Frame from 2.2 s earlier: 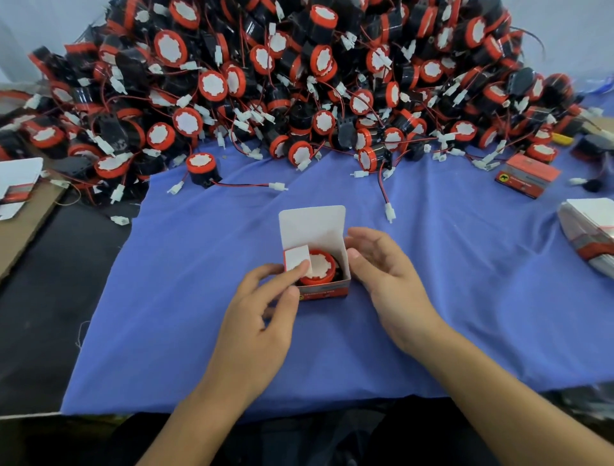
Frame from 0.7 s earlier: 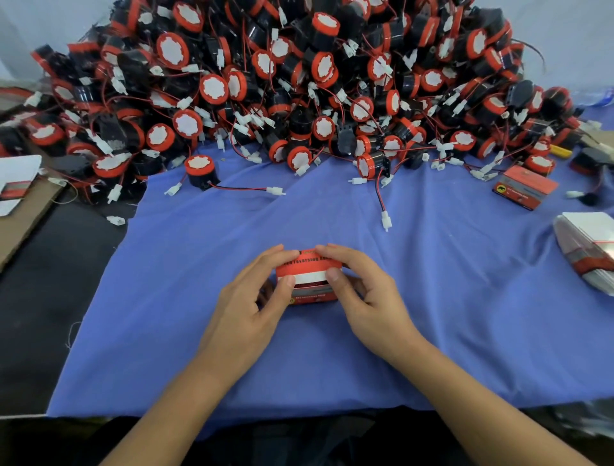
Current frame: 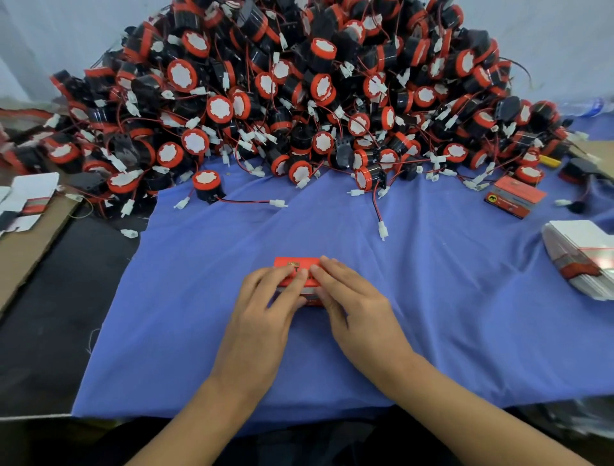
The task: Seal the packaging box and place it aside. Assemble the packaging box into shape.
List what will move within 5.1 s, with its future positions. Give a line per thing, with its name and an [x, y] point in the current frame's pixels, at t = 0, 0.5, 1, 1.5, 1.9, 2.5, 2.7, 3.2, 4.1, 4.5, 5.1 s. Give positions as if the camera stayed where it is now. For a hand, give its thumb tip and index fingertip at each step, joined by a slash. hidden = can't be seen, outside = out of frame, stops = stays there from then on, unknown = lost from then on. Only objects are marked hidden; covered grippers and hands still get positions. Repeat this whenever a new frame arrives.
small red packaging box: [298, 278] [293, 277] [298, 275] [325, 260] [438, 204] [533, 174] stops
small red packaging box: [586, 245] [586, 245] [586, 245] [586, 245] [586, 245] [586, 245] [586, 245] [599, 244] [612, 237] [484, 233] [315, 237]
left hand: [290, 299]/[295, 268] [279, 305]/[290, 274] [289, 284]/[279, 271] [309, 269]/[303, 263] [420, 219]/[414, 183] [516, 196]/[532, 181] [520, 210]/[526, 192] [592, 256]/[567, 251] [553, 233]/[577, 233] [446, 218]/[447, 208] [267, 237]/[276, 219]
right hand: [324, 292]/[317, 266] [325, 309]/[313, 268] [322, 303]/[311, 265] [339, 279]/[346, 242] [447, 234]/[453, 200] [528, 199]/[528, 175] [547, 205]/[549, 183] outside outside [514, 233]/[521, 229] [366, 242]/[355, 217]

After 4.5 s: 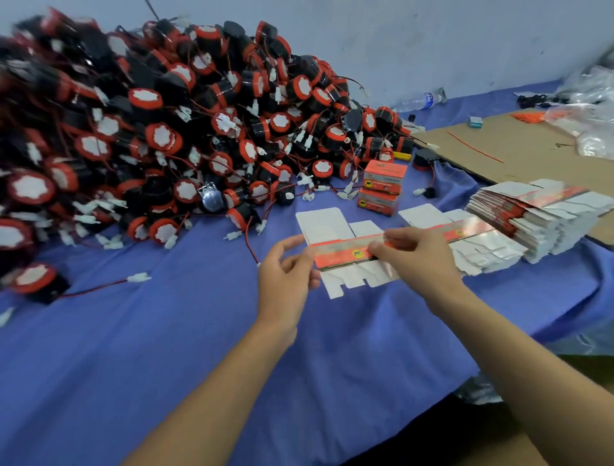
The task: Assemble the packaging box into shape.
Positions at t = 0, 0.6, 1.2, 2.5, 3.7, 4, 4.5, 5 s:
small red packaging box: [345, 253] [165, 320] [156, 349] [139, 343] [130, 345] [149, 349] [129, 351] [129, 341]
left hand: [308, 249]/[306, 239] [103, 340]/[111, 314] [94, 366]/[100, 331] [123, 373]/[111, 328] [126, 374]/[91, 323] [159, 395]/[124, 333] [146, 355]/[90, 336] [105, 347]/[117, 323]
right hand: [373, 243]/[380, 236] [237, 298]/[210, 280] [217, 349]/[198, 309] [164, 373]/[194, 298] [139, 362]/[149, 311] [163, 322]/[159, 298] [181, 256]/[174, 257] [159, 339]/[177, 284]

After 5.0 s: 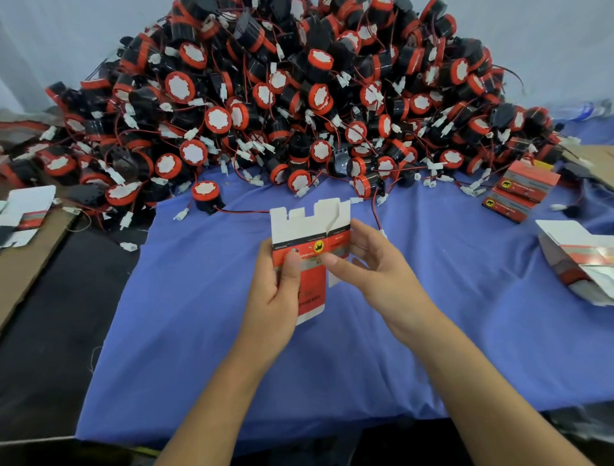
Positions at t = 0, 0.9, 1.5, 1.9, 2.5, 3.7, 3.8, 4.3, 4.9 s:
small red packaging box: [310, 252] [325, 271] [337, 270] [341, 270] [350, 285] [337, 290] [339, 289] [341, 298] [338, 295]
left hand: [295, 250]/[301, 235] [305, 278]/[301, 246] [313, 281]/[314, 252] [303, 252]/[321, 230] [339, 263]/[346, 232] [335, 271]/[349, 254] [338, 268]/[351, 254] [329, 276]/[351, 272] [321, 304]/[349, 273]
right hand: [325, 259]/[338, 221] [345, 258]/[346, 231] [343, 275]/[349, 243] [370, 257]/[357, 233] [350, 264]/[352, 252] [352, 274]/[340, 252] [353, 273]/[345, 255] [360, 272]/[341, 270] [356, 304]/[339, 272]

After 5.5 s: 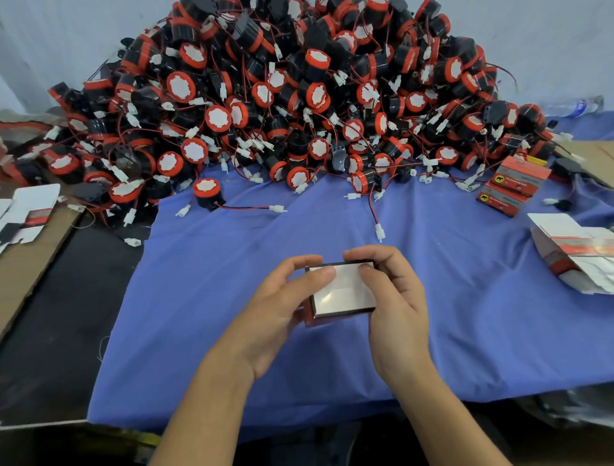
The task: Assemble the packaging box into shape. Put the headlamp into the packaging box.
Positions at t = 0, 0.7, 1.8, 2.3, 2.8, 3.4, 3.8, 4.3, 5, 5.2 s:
small red packaging box: [340, 291] [325, 286] [316, 285] [316, 285] [316, 285] [316, 285] [316, 285] [316, 285] [308, 281] [308, 281]
red and black headlamp: [208, 193] [208, 193] [208, 193] [210, 190] [226, 192] [260, 166] [314, 248] [300, 272] [305, 284] [305, 283]
left hand: [334, 272]/[331, 261] [334, 330]/[344, 243] [267, 237]/[272, 229] [215, 207]/[211, 184] [230, 197]/[212, 178] [287, 163]/[247, 152] [350, 263]/[301, 245] [310, 285]/[296, 260] [291, 306]/[311, 292] [287, 308]/[318, 288]
right hand: [363, 270]/[346, 261] [346, 273]/[331, 251] [363, 272]/[349, 230] [268, 202]/[257, 179] [257, 214]/[237, 202] [304, 173]/[294, 155] [352, 215]/[350, 201] [322, 249]/[307, 245] [322, 259]/[306, 260] [313, 254]/[305, 262]

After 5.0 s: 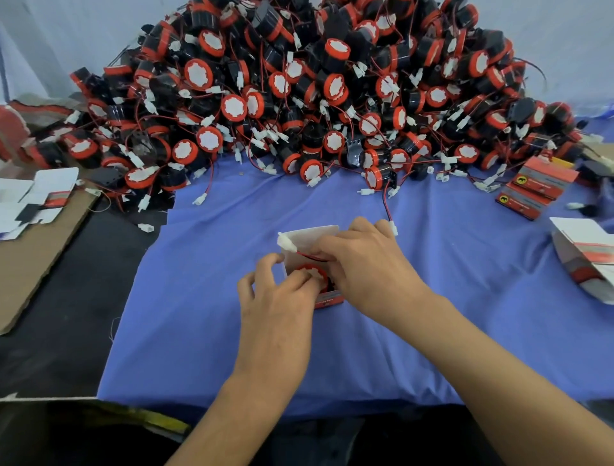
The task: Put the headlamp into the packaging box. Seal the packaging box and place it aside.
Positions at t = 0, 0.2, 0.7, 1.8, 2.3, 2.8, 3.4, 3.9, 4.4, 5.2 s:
left hand: [299, 299]/[320, 286] [295, 300]/[327, 282] [283, 293]/[300, 263] [294, 279]/[302, 268] [292, 278]/[298, 274] [277, 288]/[293, 272] [308, 291]/[289, 249] [297, 282]/[301, 265] [304, 298]/[305, 274] [300, 285]/[304, 267]
right hand: [333, 254]/[317, 253] [324, 248]/[315, 256] [332, 276]/[321, 275] [328, 274]/[319, 266] [312, 274]/[309, 272] [312, 276]/[309, 268] [318, 282]/[345, 258] [339, 277]/[344, 244] [339, 295]/[334, 273] [334, 282]/[325, 268]

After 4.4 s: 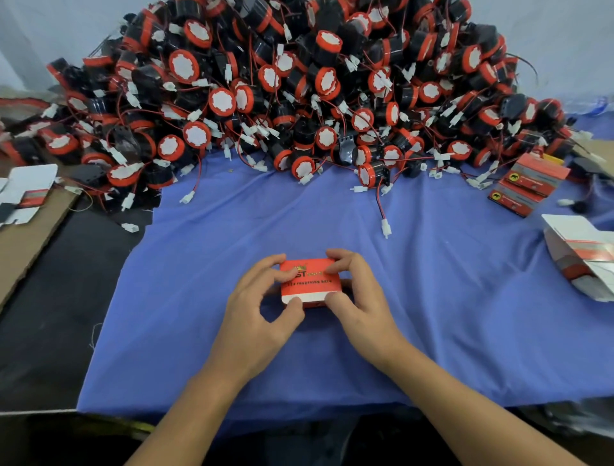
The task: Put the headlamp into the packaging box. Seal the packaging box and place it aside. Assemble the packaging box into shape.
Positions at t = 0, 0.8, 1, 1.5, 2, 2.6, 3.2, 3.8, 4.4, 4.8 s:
small red packaging box: [311, 282] [309, 280] [307, 280] [305, 279] [321, 273] [476, 207] [503, 199] stops
flat red and white box blank: [583, 241] [583, 241] [583, 241] [583, 241] [583, 241] [583, 241] [583, 241] outside outside [533, 216]
left hand: [296, 300]/[297, 275] [291, 287]/[296, 268] [291, 299]/[291, 278] [292, 299]/[286, 275] [305, 282]/[292, 268] [453, 226]/[467, 207] [490, 220]/[498, 208] [601, 271]/[566, 254] [586, 250]/[587, 250] [462, 233]/[464, 204]
right hand: [333, 297]/[327, 274] [327, 283]/[317, 269] [329, 284]/[316, 273] [317, 308]/[320, 272] [334, 317]/[354, 261] [469, 232]/[478, 205] [501, 232]/[507, 199] outside outside [542, 239]/[543, 220]

